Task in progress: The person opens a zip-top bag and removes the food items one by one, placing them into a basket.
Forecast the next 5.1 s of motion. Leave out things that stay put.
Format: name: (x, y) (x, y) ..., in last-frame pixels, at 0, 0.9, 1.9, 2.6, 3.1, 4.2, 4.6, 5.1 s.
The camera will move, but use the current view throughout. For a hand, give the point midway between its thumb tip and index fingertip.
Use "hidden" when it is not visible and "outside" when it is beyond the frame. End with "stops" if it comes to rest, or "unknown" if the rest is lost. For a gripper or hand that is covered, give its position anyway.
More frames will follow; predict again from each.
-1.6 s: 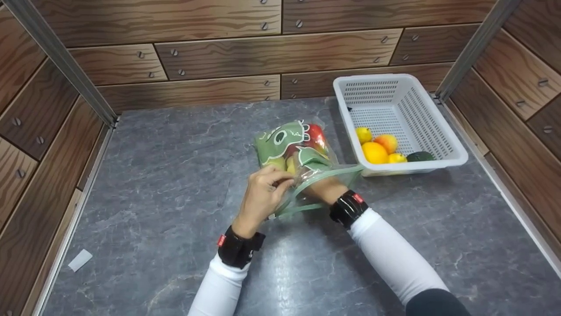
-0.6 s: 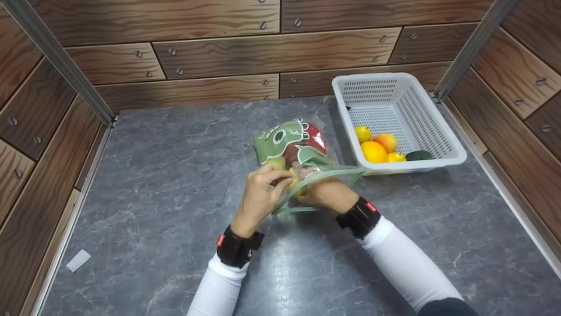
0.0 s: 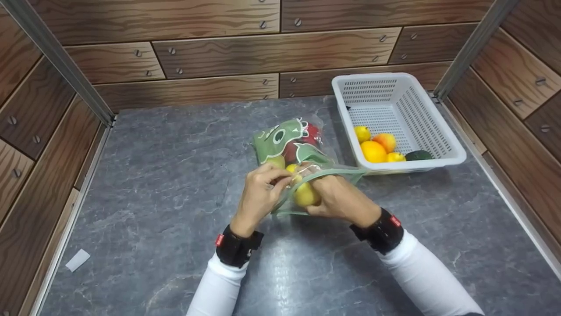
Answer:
large pale yellow peach: (308, 193) (314, 196) (327, 190) (350, 170) (366, 156) (397, 131) (407, 127) (409, 127)
right hand: (311, 196) (318, 200) (332, 193) (355, 173) (369, 160) (400, 135) (408, 130) (412, 129)

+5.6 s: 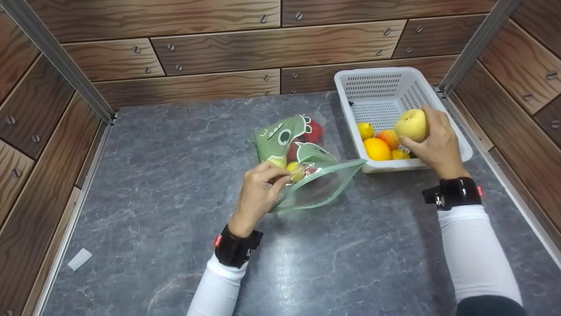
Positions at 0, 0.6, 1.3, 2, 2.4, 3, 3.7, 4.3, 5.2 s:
large pale yellow peach: (414, 126) (415, 130) (414, 132) (412, 133) (410, 134) (407, 139) stops
right hand: (416, 128) (417, 131) (416, 132) (411, 136) (409, 133) (403, 137) (410, 132) (385, 131) (315, 195)

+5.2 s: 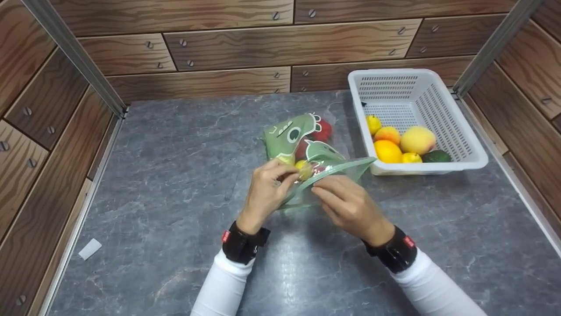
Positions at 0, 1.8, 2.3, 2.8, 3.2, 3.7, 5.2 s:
yellow lemon: (303, 169) hidden hidden hidden (321, 191) (333, 189) (381, 150)

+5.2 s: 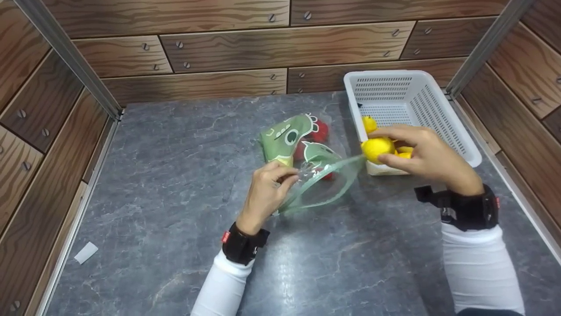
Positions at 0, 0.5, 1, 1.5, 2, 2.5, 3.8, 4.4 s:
yellow lemon: (378, 150) (391, 122) (396, 113) (399, 114) (400, 119) (403, 120) (396, 126) (394, 125)
right hand: (380, 152) (393, 124) (393, 121) (396, 122) (398, 126) (400, 127) (397, 133) (394, 132)

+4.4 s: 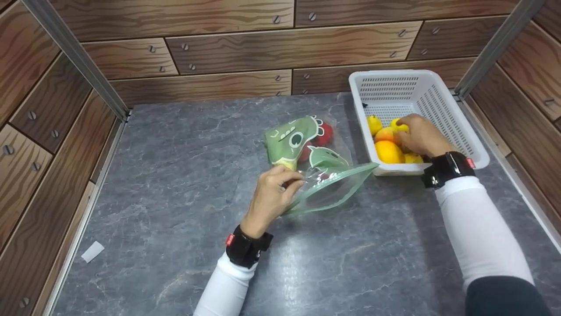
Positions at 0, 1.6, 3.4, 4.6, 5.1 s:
red and yellow mango: (324, 176) (324, 176) hidden (345, 197) (369, 162)
right hand: (400, 134) (329, 202) unknown

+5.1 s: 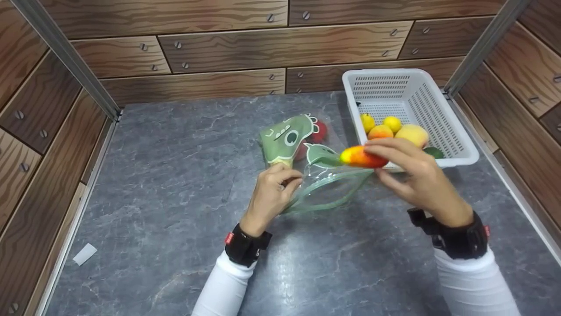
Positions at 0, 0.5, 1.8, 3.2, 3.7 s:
red and yellow mango: (365, 157) (387, 127) (395, 134) hidden (396, 140)
right hand: (376, 164) (396, 135) (403, 139) (386, 148) (343, 189)

